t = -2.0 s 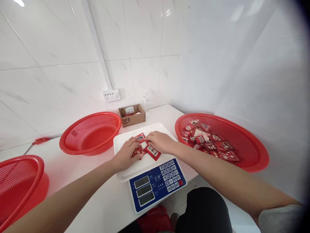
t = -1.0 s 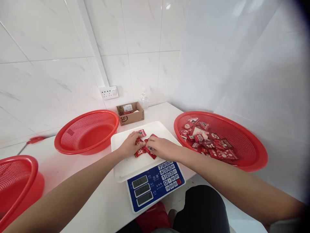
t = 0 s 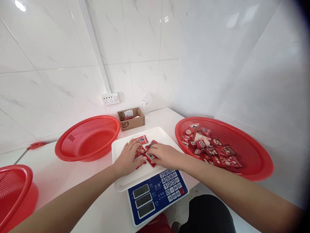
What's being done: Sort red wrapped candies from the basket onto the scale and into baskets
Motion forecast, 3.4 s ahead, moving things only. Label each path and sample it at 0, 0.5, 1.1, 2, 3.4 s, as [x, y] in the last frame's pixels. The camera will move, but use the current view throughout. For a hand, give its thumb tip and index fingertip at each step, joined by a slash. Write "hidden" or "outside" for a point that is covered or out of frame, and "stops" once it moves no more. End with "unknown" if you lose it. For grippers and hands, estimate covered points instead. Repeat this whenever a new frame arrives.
left hand: [146, 157]/[143, 147] [148, 160]/[144, 156] [147, 154]/[145, 142] [142, 148]/[143, 144] [153, 163]/[157, 153]
right hand: [152, 161]/[148, 158] [155, 151]/[149, 148] [148, 144]/[143, 143] [157, 148]/[152, 143] [205, 159]/[200, 152]

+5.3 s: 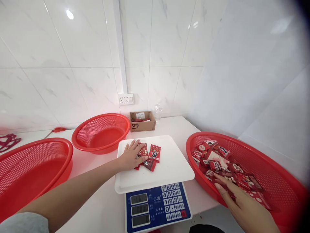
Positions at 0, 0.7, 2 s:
bunch of red wrapped candies: [147, 157] [154, 157] [155, 158]
left hand: [148, 155]/[144, 144] [160, 160]/[160, 151] [163, 165]/[159, 152]

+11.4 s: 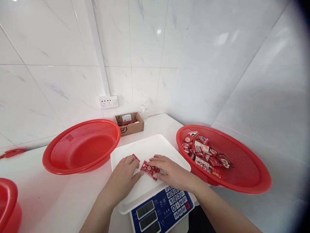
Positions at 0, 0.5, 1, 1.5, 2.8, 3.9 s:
red candy with yellow picture: hidden [153, 152] [155, 153] [154, 153] [150, 159] [153, 159]
red candy with white dots: [150, 170] [153, 175] [147, 176] stops
slim red wrapped candy: [135, 159] [129, 161] [137, 162] [136, 159] [137, 162] [136, 162]
left hand: [142, 170]/[142, 170] [150, 185]/[152, 167] [136, 166]/[141, 164] [137, 170]/[144, 166] [136, 163]/[141, 165] [136, 161]/[138, 160]
right hand: [155, 173]/[146, 163] [157, 156]/[149, 152] [151, 178]/[143, 169] [157, 158]/[151, 150] [149, 176]/[144, 164] [193, 148]/[189, 141]

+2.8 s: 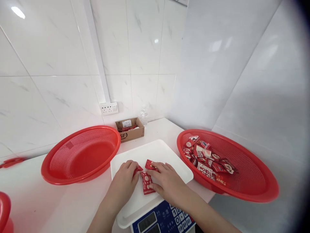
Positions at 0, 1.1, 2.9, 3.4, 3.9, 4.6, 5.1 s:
white and red candy packet: hidden hidden hidden hidden hidden [188, 145] [140, 159]
dark red candy with white label: hidden hidden hidden hidden hidden [188, 135] [148, 149]
left hand: [137, 170]/[141, 172] [137, 168]/[139, 167] [138, 170]/[139, 164] [140, 174]/[142, 166] [138, 173]/[140, 166] [139, 174]/[141, 166] [137, 176]/[137, 161]
right hand: [150, 184]/[145, 171] [194, 153]/[190, 145] [215, 152]/[215, 149] [198, 154]/[199, 150] [202, 159]/[195, 154] [187, 141]/[184, 134] [146, 156]/[144, 148]

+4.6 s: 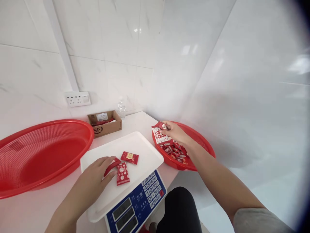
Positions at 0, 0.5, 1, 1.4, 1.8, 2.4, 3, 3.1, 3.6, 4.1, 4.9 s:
red candy with white dots: [123, 173] [123, 173] [123, 173] [123, 177] [123, 178] [123, 178] [122, 179] [123, 179] [125, 179] [125, 182] [118, 181]
slim red wrapped candy: [112, 166] [112, 167] [111, 168] [119, 161] [119, 160] hidden hidden hidden hidden hidden hidden
white and red candy packet: [161, 135] [117, 153] [114, 152] [116, 152] [114, 152] [116, 154] [115, 152] [116, 153] [116, 153] [122, 154] [132, 154]
dark red candy with white label: [161, 126] [124, 142] [126, 159] [130, 164] [131, 166] [130, 164] [131, 165] [131, 165] [131, 165] [134, 166] [132, 173]
left hand: [114, 167]/[116, 159] [112, 170]/[112, 156] [114, 171]/[116, 156] [125, 179]/[126, 160] [124, 180]/[127, 163] [124, 180]/[126, 162] [123, 178]/[124, 158] [128, 185]/[129, 162] [130, 189]/[128, 164] [136, 160]/[127, 147] [134, 167]/[134, 150]
right hand: [159, 132]/[158, 126] [122, 149]/[120, 141] [129, 161]/[124, 156] [131, 168]/[127, 162] [131, 163]/[129, 162] [132, 167]/[129, 160] [159, 157]/[156, 151] [168, 158]/[165, 152] [173, 159]/[170, 155] [174, 159]/[170, 157] [174, 162]/[169, 158]

